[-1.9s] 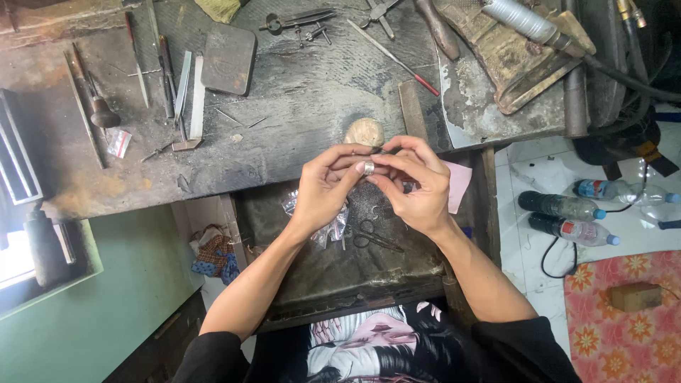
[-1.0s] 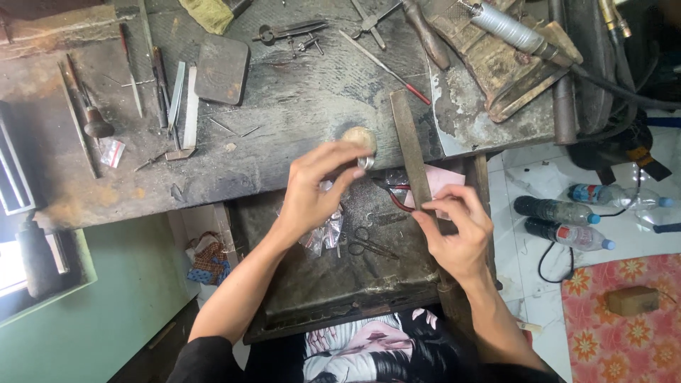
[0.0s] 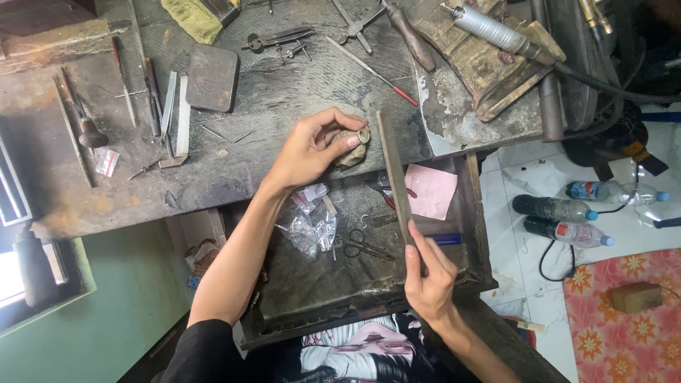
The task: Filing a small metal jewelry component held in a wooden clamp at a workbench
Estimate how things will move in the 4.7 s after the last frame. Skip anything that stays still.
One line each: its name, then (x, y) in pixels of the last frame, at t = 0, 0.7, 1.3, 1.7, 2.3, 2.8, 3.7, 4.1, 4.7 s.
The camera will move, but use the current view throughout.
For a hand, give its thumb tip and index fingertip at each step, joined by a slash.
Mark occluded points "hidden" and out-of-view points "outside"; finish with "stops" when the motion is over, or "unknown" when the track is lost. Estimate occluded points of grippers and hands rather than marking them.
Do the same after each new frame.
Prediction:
large flat metal file: (399, 195) (381, 187) (344, 66) (385, 190) (346, 73) (379, 206) (378, 203) (358, 79) (375, 196)
left hand: (357, 140)/(358, 131) (358, 142)/(351, 142) (353, 143)/(347, 140) (356, 138)/(346, 139) (352, 143)/(348, 139) (355, 141)/(348, 139) (357, 139)/(341, 142) stops
right hand: (409, 250)/(412, 226) (390, 236)/(388, 220) (365, 143)/(361, 121) (394, 257)/(397, 238) (362, 150)/(363, 127) (387, 259)/(386, 240) (380, 256)/(387, 237) (366, 152)/(367, 130) (377, 252)/(375, 235)

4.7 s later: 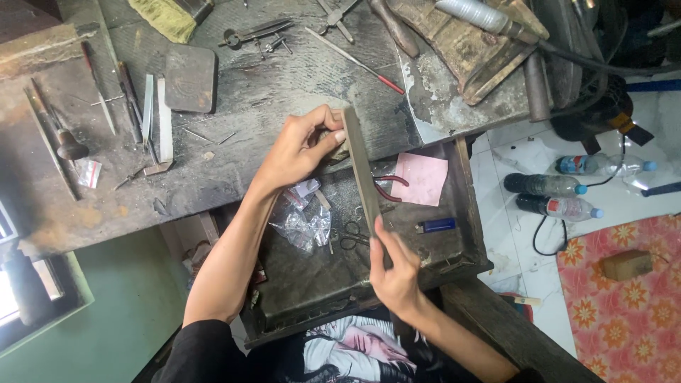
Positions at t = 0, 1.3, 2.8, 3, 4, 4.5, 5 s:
large flat metal file: (366, 191) (342, 67) (352, 112) (339, 75) (361, 98) (348, 103) (367, 177)
right hand: (374, 245)/(370, 228) (356, 145)/(357, 118) (366, 179)/(365, 154) (359, 149)/(356, 124) (371, 181)/(370, 155) (359, 176)/(357, 155) (377, 233)/(375, 213)

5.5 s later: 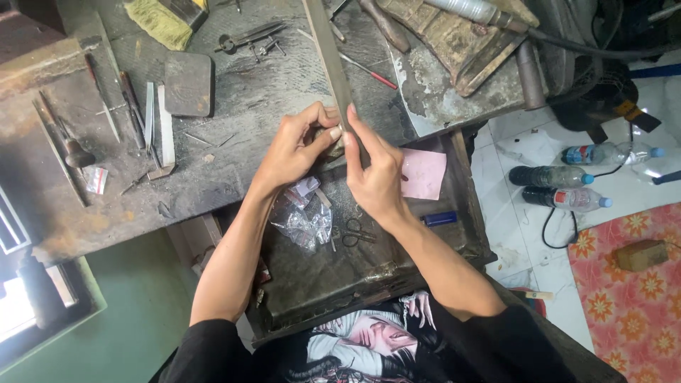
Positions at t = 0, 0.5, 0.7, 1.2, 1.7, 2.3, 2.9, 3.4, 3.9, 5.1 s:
large flat metal file: (332, 62) (350, 127) (330, 63) (358, 165) (361, 119) (333, 68) (339, 92) (369, 194) (348, 87) (346, 111)
right hand: (349, 133)/(346, 107) (362, 195)/(359, 177) (345, 135)/(345, 110) (370, 223)/(367, 207) (371, 195)/(369, 170) (350, 138)/(348, 110) (355, 164)/(352, 140) (379, 246)/(379, 227) (361, 159)/(358, 134) (355, 178)/(353, 157)

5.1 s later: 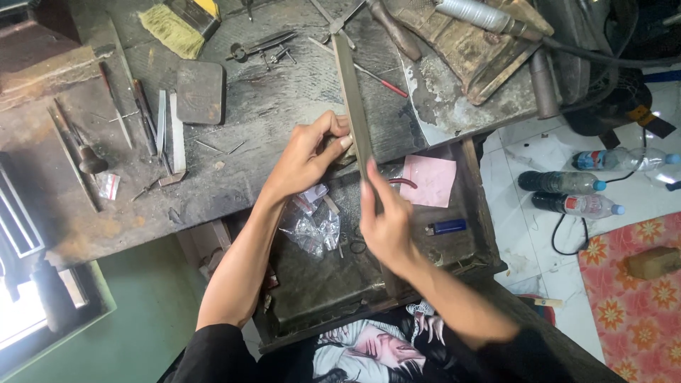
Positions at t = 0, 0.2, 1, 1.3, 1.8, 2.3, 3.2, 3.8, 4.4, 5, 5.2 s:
small silver ring: hidden hidden hidden hidden (357, 136) hidden hidden hidden hidden (347, 141) (344, 166)
large flat metal file: (358, 119) (346, 77) (353, 84) (370, 200) (370, 109) (348, 77) (347, 78) (347, 76) (361, 143) (390, 168) (390, 171)
left hand: (349, 140)/(341, 142) (348, 141)/(339, 141) (352, 138)/(343, 140) (349, 139)/(340, 139) (352, 138)/(344, 138) (347, 141)/(339, 143) (350, 142)/(341, 142) (347, 143)/(341, 142) (351, 142)/(343, 140) (342, 150)/(332, 141) (343, 176)/(332, 163)
right hand: (365, 186)/(363, 164) (363, 155)/(363, 129) (365, 159)/(363, 135) (377, 252)/(378, 232) (377, 187)/(376, 162) (358, 148)/(359, 123) (364, 155)/(363, 129) (358, 147)/(360, 120) (372, 209)/(372, 186) (393, 210)/(405, 188) (391, 190)/(403, 163)

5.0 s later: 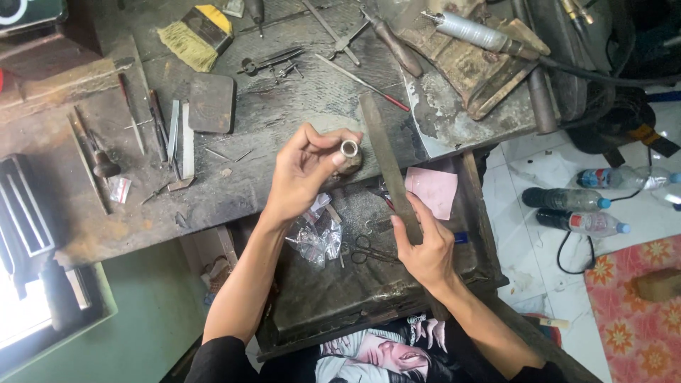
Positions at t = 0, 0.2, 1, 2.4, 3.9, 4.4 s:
small silver ring: (349, 149) (346, 172) (339, 156) (340, 161) stops
left hand: (344, 157)/(335, 149) (345, 181)/(335, 168) (339, 165)/(334, 146) stops
right hand: (393, 218)/(406, 196) (391, 197)/(403, 171) (339, 162)/(342, 158) (338, 165)/(341, 151) stops

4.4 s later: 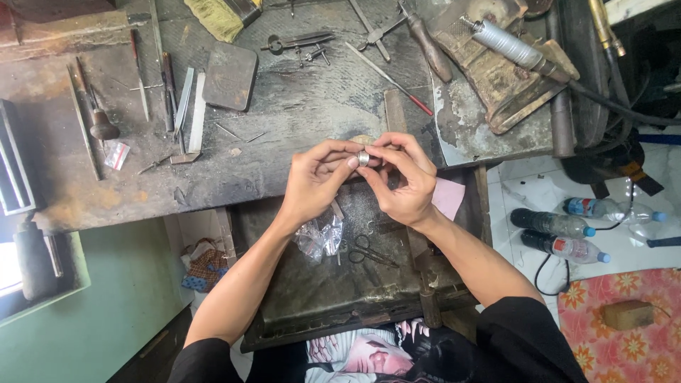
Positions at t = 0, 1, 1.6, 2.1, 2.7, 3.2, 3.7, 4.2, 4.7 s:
small silver ring: (363, 157) (361, 156) (363, 158) (364, 163) (362, 158) (381, 135) stops
large flat metal file: (405, 168) (405, 168) (405, 168) (405, 168) (405, 168) (408, 181) (405, 173) (405, 217) (390, 167)
left hand: (359, 159)/(364, 143) (354, 159)/(349, 137) (360, 162)/(359, 146) (365, 169)/(364, 144) (365, 167)/(364, 149) (378, 141)/(379, 120) (375, 142)/(373, 137) (372, 141)/(358, 144) (368, 147)/(362, 144)
right hand: (360, 162)/(366, 148) (368, 154)/(368, 147) (366, 161)/(366, 163) (365, 167)/(367, 167) (371, 159)/(381, 169) (413, 214)/(428, 197) (401, 232)/(416, 201) (419, 275)/(418, 252) (403, 227)/(402, 204)

